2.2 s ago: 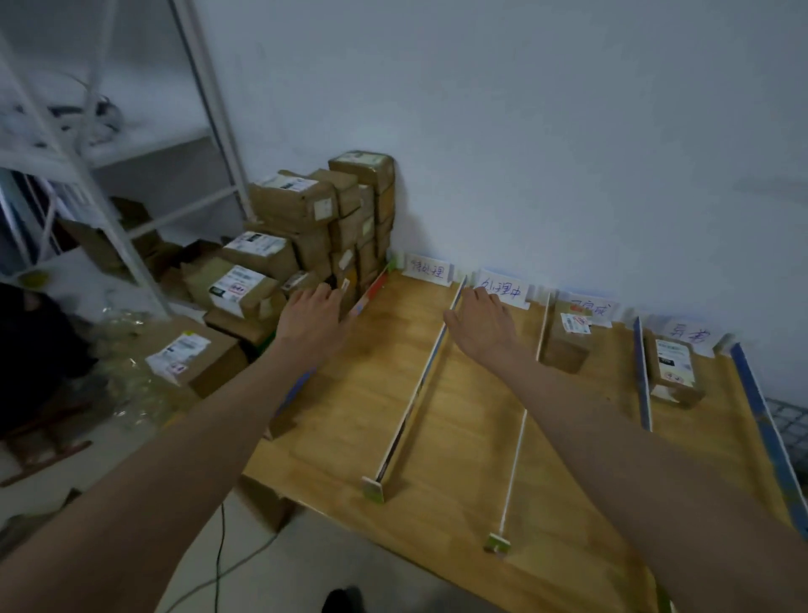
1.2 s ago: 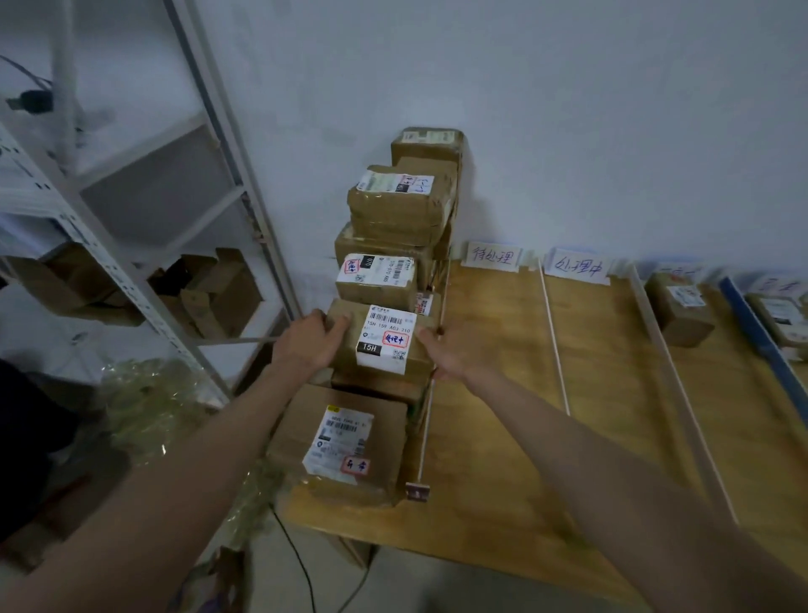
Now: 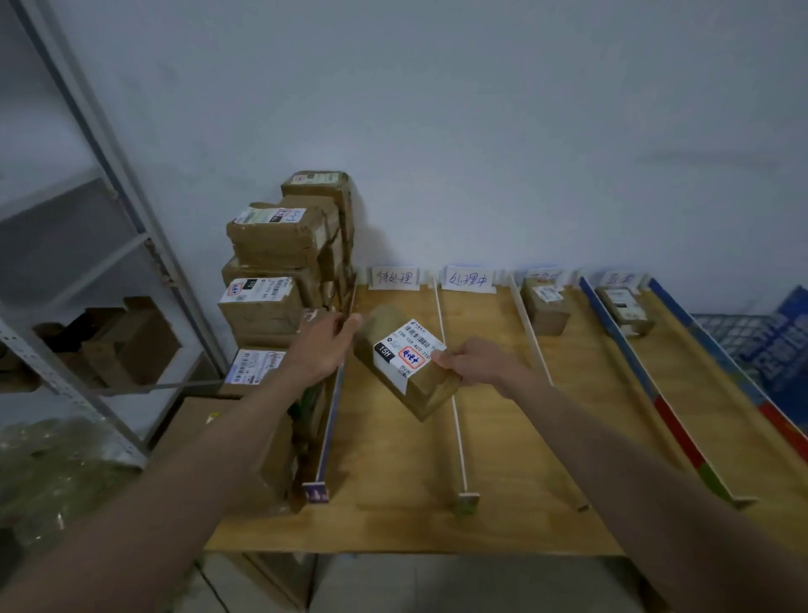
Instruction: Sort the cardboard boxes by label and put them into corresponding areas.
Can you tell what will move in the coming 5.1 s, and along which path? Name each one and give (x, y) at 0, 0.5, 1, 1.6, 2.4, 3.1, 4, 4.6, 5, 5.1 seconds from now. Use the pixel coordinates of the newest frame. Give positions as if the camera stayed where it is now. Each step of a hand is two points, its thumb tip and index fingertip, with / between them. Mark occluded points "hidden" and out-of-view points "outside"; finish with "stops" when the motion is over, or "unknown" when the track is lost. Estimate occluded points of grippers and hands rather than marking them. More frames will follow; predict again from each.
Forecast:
small cardboard box with 15H label: (407, 361) (498, 357) (514, 355) (477, 317) (457, 303) stops
cardboard box marked 4-1-3: (278, 234) (278, 234) (278, 234) (278, 234) (278, 234) (278, 234) (278, 234) (283, 239) (277, 220) (273, 212)
left hand: (359, 312)/(351, 332) (430, 345)/(412, 336) (453, 339)/(439, 335) (441, 311)/(427, 309) (423, 318)/(411, 314) (416, 339)/(401, 329) (233, 259)/(215, 257) (249, 215)/(239, 234) (244, 195)/(231, 206) (240, 182)/(225, 189)
right hand: (430, 351)/(437, 368) (517, 354)/(523, 372) (529, 351)/(537, 372) (485, 312)/(487, 324) (469, 300)/(476, 313) (469, 324)/(481, 315) (325, 257)/(346, 259) (302, 212)/(331, 223) (290, 206)/(322, 205) (284, 203)/(316, 199)

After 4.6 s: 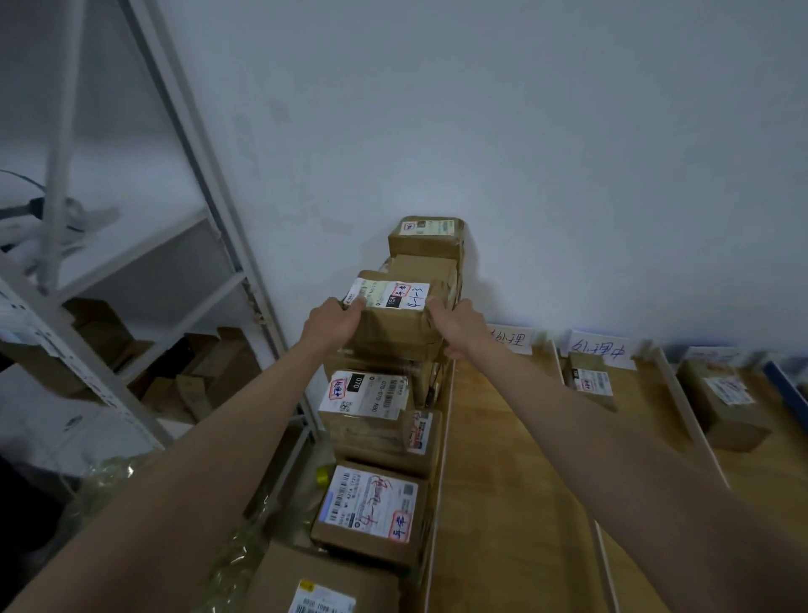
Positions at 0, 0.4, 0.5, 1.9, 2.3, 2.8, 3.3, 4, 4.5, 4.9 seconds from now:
cardboard box marked 4-1-3: (394, 313) (392, 295) (389, 289) outside outside outside outside outside outside outside
left hand: (362, 294)/(346, 311) (362, 276)/(343, 284) (360, 264)/(339, 267) outside/(548, 580) outside outside outside outside outside outside
right hand: (429, 296)/(458, 302) (420, 294)/(453, 284) (415, 297)/(450, 280) outside outside outside outside outside outside outside

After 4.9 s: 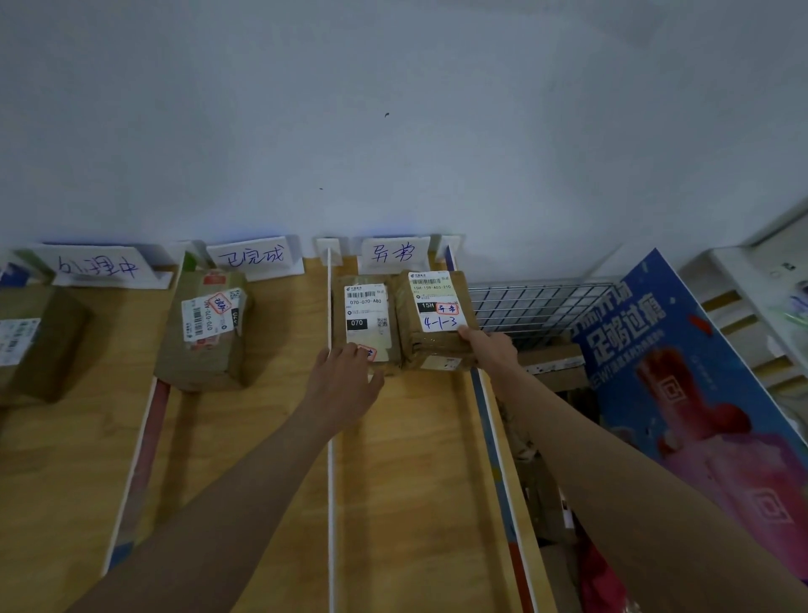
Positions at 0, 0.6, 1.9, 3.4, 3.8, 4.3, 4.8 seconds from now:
left hand: (380, 366)/(364, 353) (377, 371)/(361, 357) outside unknown
right hand: (459, 330)/(471, 341) (447, 338)/(472, 341) outside unknown

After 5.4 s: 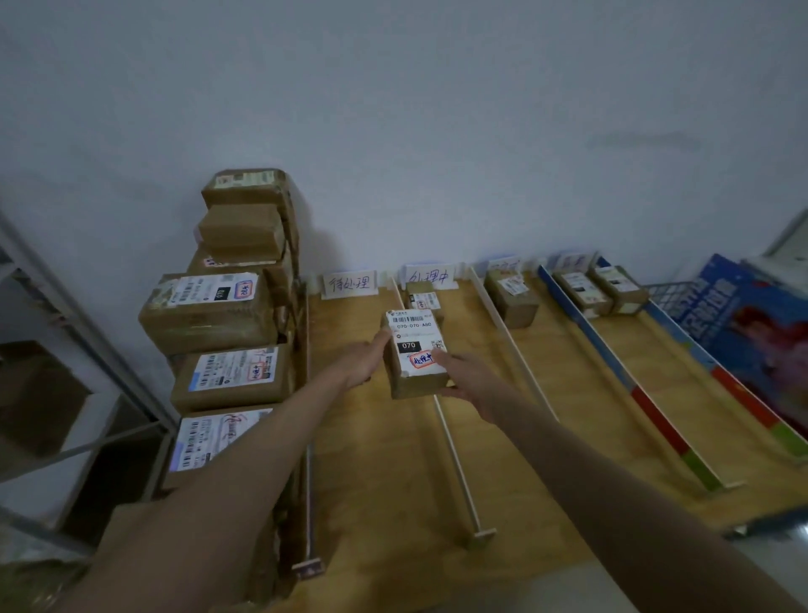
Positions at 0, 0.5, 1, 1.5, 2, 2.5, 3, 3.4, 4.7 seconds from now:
small cardboard box with 070 label: (415, 353) (483, 336) (493, 315) (468, 305) (460, 306) stops
larger taped cardboard box with 070 label: (210, 311) (210, 311) (210, 311) (210, 311) (210, 311) (210, 311) (210, 311) (210, 311) (203, 291)
left hand: (390, 325)/(389, 351) (425, 342)/(408, 338) (450, 320)/(434, 322) (437, 313)/(423, 313) (422, 321)/(407, 318) (431, 324)/(412, 320) (362, 368)/(341, 360) (219, 391)/(198, 383) (156, 277)/(127, 291)
right hand: (432, 352)/(426, 363) (496, 339)/(490, 352) (503, 315)/(499, 329) (476, 305)/(476, 320) (477, 306)/(479, 310) (499, 315)/(497, 303) (444, 355)/(450, 337) (338, 356)/(349, 336) (235, 282)/(245, 293)

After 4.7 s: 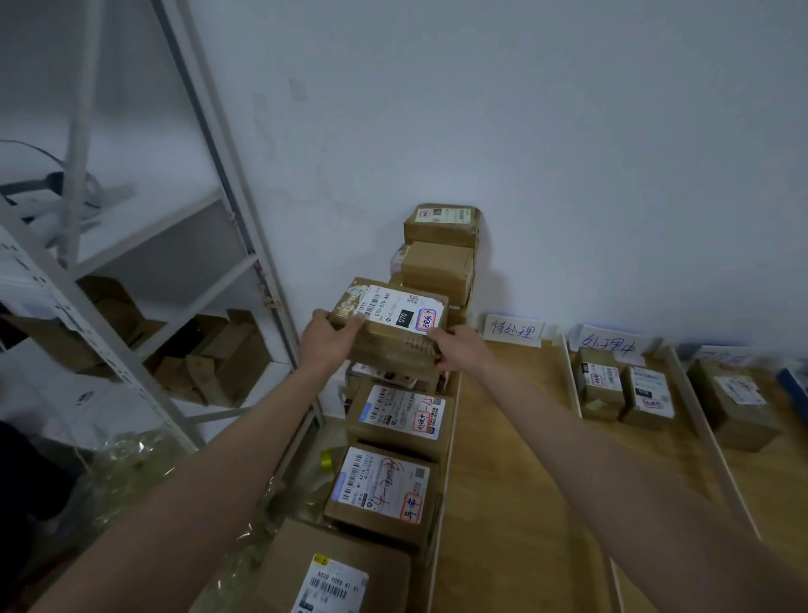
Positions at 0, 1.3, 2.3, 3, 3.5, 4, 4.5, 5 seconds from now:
larger taped cardboard box with 070 label: (391, 325) (588, 469) outside outside outside (788, 404) stops
left hand: (363, 312)/(336, 315) (522, 423)/(504, 420) outside outside outside/(774, 425) (781, 425)/(752, 412) (776, 429)/(750, 418) outside/(787, 419)
right hand: (427, 330)/(430, 340) (649, 505)/(633, 525) outside outside outside outside outside outside

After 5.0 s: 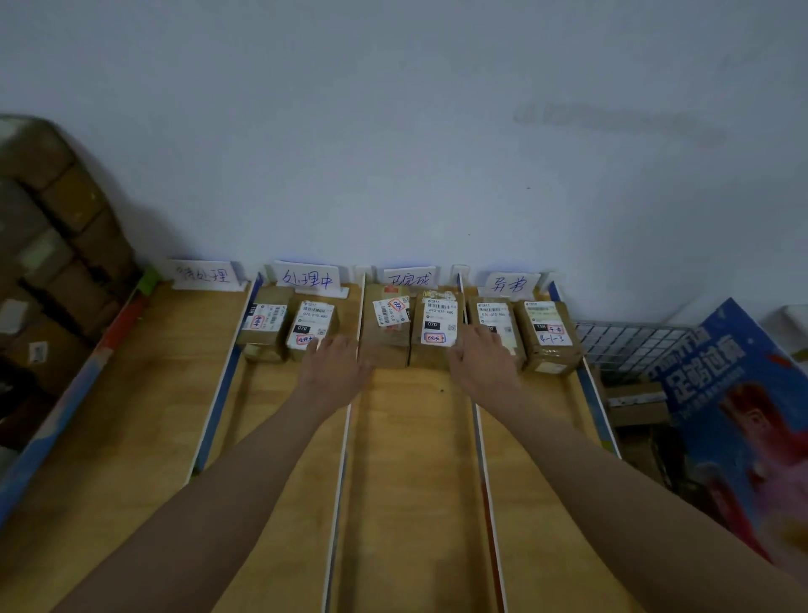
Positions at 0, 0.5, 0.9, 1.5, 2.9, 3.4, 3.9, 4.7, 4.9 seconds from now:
left hand: (368, 357)/(355, 343) (193, 529)/(181, 483) outside outside outside outside outside outside outside
right hand: (452, 346)/(460, 330) (352, 507)/(376, 460) (137, 568)/(193, 489) outside outside outside outside outside outside

